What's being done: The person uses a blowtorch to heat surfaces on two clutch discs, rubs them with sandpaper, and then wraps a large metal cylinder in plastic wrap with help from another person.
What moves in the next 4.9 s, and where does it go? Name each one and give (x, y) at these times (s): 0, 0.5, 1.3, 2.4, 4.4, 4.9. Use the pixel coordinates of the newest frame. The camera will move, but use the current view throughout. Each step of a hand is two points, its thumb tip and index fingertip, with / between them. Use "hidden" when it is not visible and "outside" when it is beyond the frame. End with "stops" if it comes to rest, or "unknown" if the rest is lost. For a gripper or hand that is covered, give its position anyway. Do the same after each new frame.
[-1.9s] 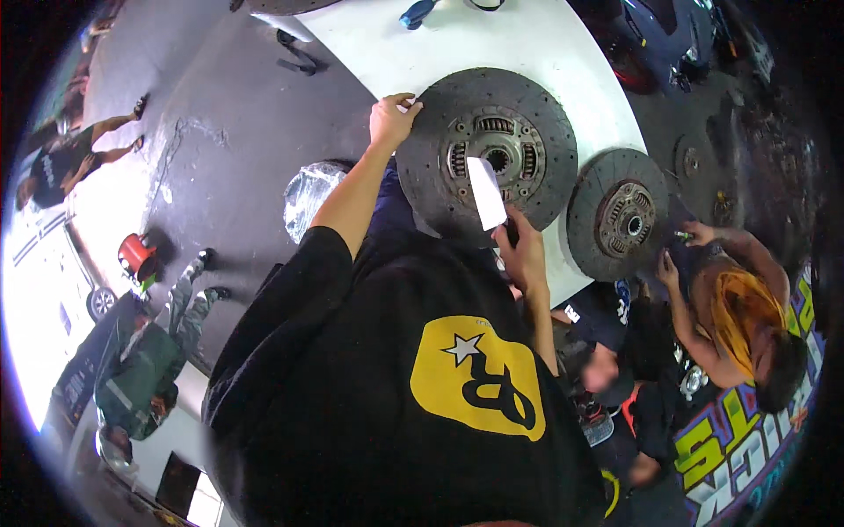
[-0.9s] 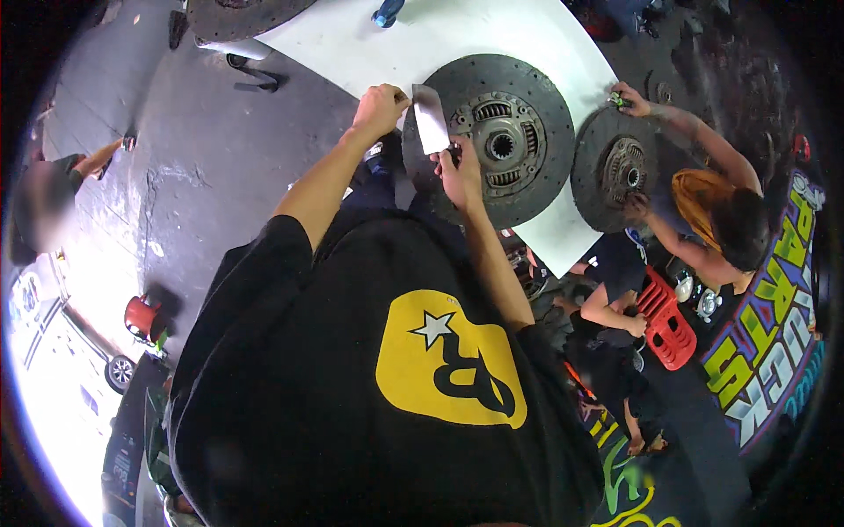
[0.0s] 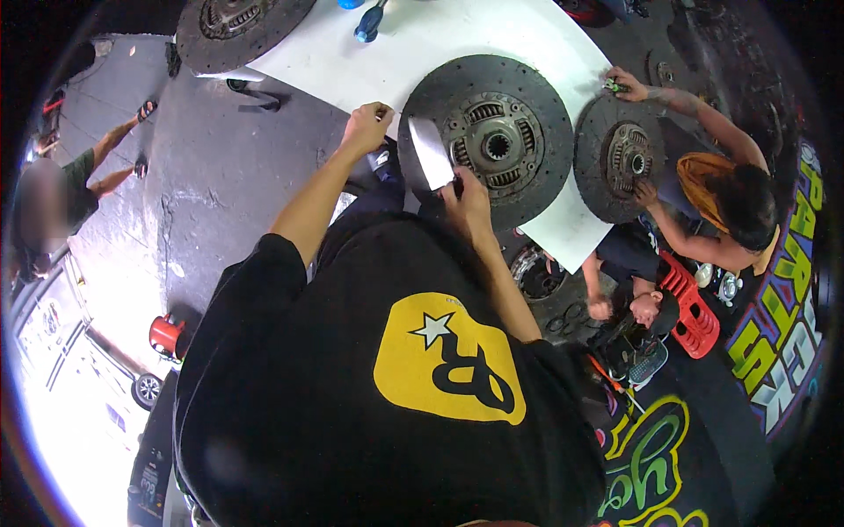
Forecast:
steel cleaver with dark handle: (434, 159) (418, 123) (444, 133) hidden (495, 125) (495, 125)
roll of clear plastic wrap: (235, 74) (235, 74) (235, 74) (235, 74) (250, 316) (320, 374)
left hand: (391, 115)/(389, 113) (400, 113)/(394, 112) (376, 130)/(374, 124) (258, 190)/(259, 190) (268, 201)/(272, 192) (327, 324)/(329, 315)
right hand: (441, 181)/(449, 170) (422, 146)/(428, 136) (450, 163)/(454, 148) (233, 127)/(225, 115) (241, 317)/(239, 314) (317, 377)/(308, 374)

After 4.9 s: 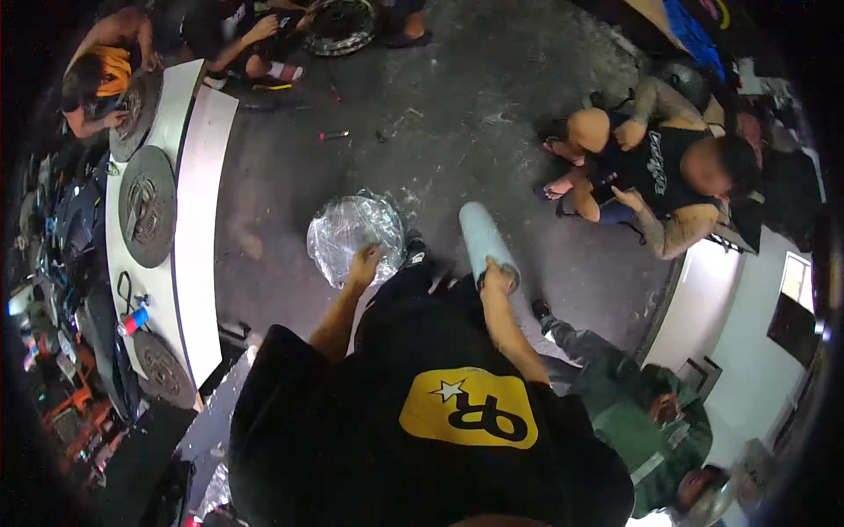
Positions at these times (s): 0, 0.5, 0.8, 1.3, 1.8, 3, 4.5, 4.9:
roll of clear plastic wrap: (487, 246) (456, 133) (441, 112) (440, 119) (433, 124) (437, 117) (422, 124) (420, 130)
left hand: (375, 252)/(374, 249) (442, 155)/(423, 146) (423, 114)/(419, 116) (427, 116)/(419, 121) (425, 118)/(421, 121) (422, 113)/(421, 117) (413, 108)/(415, 116) (424, 97)/(423, 102)
right hand: (482, 252)/(496, 264) (452, 141)/(461, 160) (437, 120)/(450, 133) (435, 120)/(438, 127) (428, 115)/(427, 127) (437, 108)/(435, 109) (416, 123)/(420, 126) (416, 120)/(424, 124)

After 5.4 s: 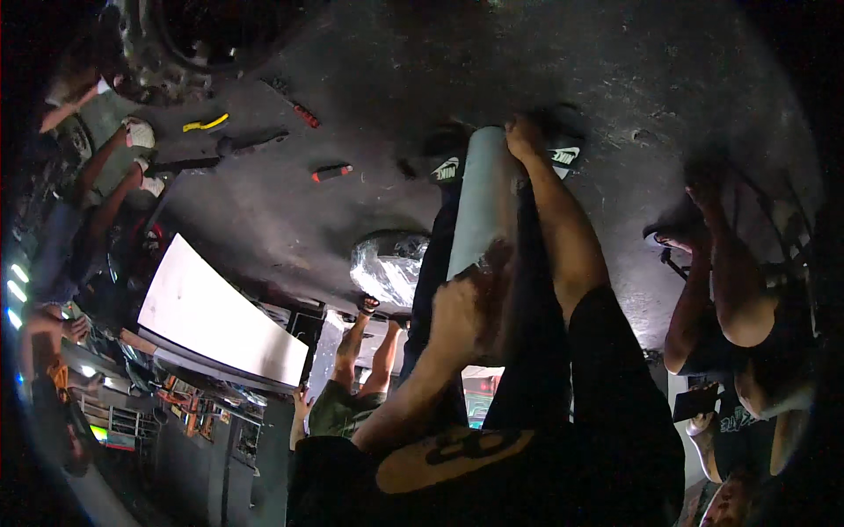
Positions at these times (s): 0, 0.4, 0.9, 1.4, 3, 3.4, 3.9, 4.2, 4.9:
roll of clear plastic wrap: (483, 231) (484, 233) (491, 241) (512, 259) (572, 202) (533, 189) (528, 181) (501, 157) (491, 162)
left hand: (501, 296)/(505, 271) (511, 278)/(521, 251) (555, 276)/(569, 248) (510, 227)/(519, 193) (675, 22)/outside outside outside outside (465, 178)/(459, 110)
right hand: (506, 122)/(513, 117) (536, 123)/(534, 123) (554, 151)/(567, 160) (464, 355)/(483, 332) (504, 284)/(501, 250) (465, 258)/(486, 213) (464, 252)/(474, 213) (437, 239)/(450, 201) (498, 250)/(480, 214)

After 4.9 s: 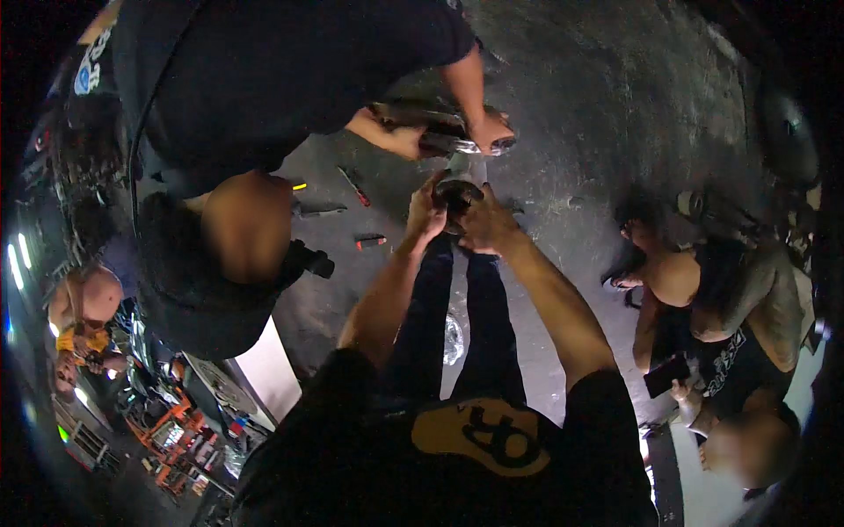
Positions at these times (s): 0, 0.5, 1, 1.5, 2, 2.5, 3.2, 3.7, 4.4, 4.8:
roll of clear plastic wrap: (460, 192) (447, 194) (434, 200) (397, 190) (378, 197) (366, 206) (374, 202) (367, 178) (359, 164) (354, 160)
left hand: (449, 197)/(447, 170) (445, 211)/(450, 177) (411, 219)/(405, 207) (398, 211)/(387, 192) (371, 194)/(358, 159) (359, 228)/(345, 224) (361, 218)/(363, 190) (360, 199)/(348, 186) (341, 189)/(331, 176) (333, 168)/(335, 150)
right hand: (467, 235)/(458, 224) (464, 224)/(447, 219) (418, 236)/(419, 209) (432, 236)/(426, 211) (418, 223)/(423, 219) (383, 247)/(378, 227) (380, 233)/(382, 225) (384, 210)/(383, 201) (370, 201)/(370, 199) (360, 184)/(361, 176)

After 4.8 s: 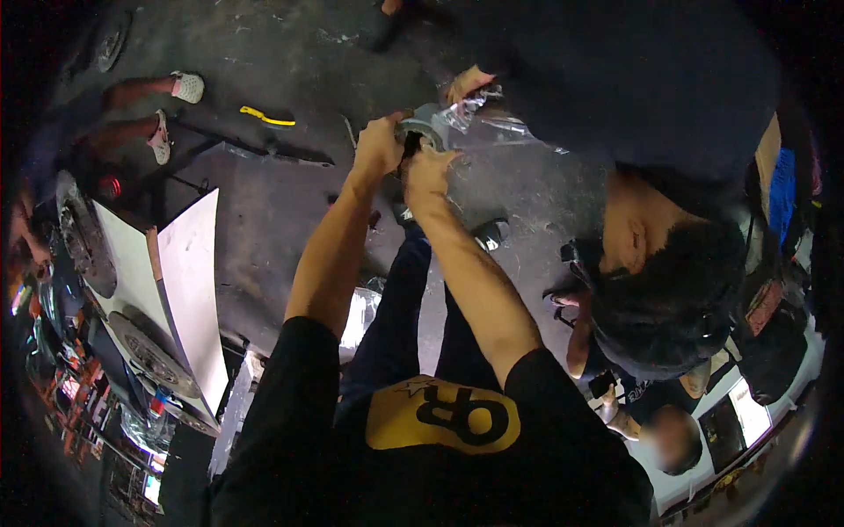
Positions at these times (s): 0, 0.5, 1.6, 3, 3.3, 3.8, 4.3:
roll of clear plastic wrap: (421, 133) (408, 148) (409, 150) (395, 118) (413, 113) (400, 120) (423, 122)
left hand: (402, 134)/(409, 114) (471, 132)/(460, 124) (498, 184)/(477, 173) (378, 120)/(376, 94) (414, 117)/(430, 86) (375, 119)/(385, 93) (407, 114)/(417, 89)
right hand: (412, 160)/(410, 150) (395, 196)/(396, 182) (398, 207)/(403, 192) (394, 159)/(388, 140) (396, 138)/(400, 127) (358, 151)/(367, 134) (382, 143)/(392, 136)

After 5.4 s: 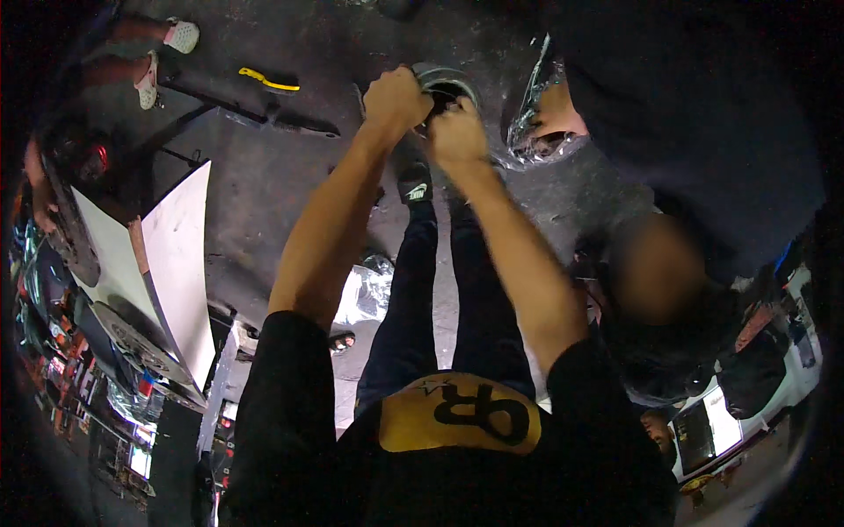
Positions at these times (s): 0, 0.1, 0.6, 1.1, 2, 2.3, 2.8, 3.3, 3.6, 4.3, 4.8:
roll of clear plastic wrap: (442, 95) (436, 96) (463, 84) (469, 88) (473, 122) (470, 149) (462, 145) (464, 145) (455, 137) (451, 131) (412, 120)
left hand: (417, 96)/(410, 69) (423, 92)/(427, 58) (443, 79)/(452, 47) (461, 73)/(489, 64) (488, 145)/(516, 133) (466, 172)/(468, 141) (471, 153)/(493, 139) (452, 153)/(460, 122) (457, 158)/(473, 134) (428, 131)/(431, 95) (413, 133)/(405, 101)
right hand: (424, 135)/(432, 129) (438, 146)/(442, 128) (427, 109)/(440, 104) (444, 124)/(457, 111) (462, 165)/(457, 139) (459, 200)/(462, 179) (465, 189)/(464, 185) (434, 182)/(440, 157) (457, 196)/(452, 192) (426, 165)/(442, 160) (428, 162)/(436, 154)

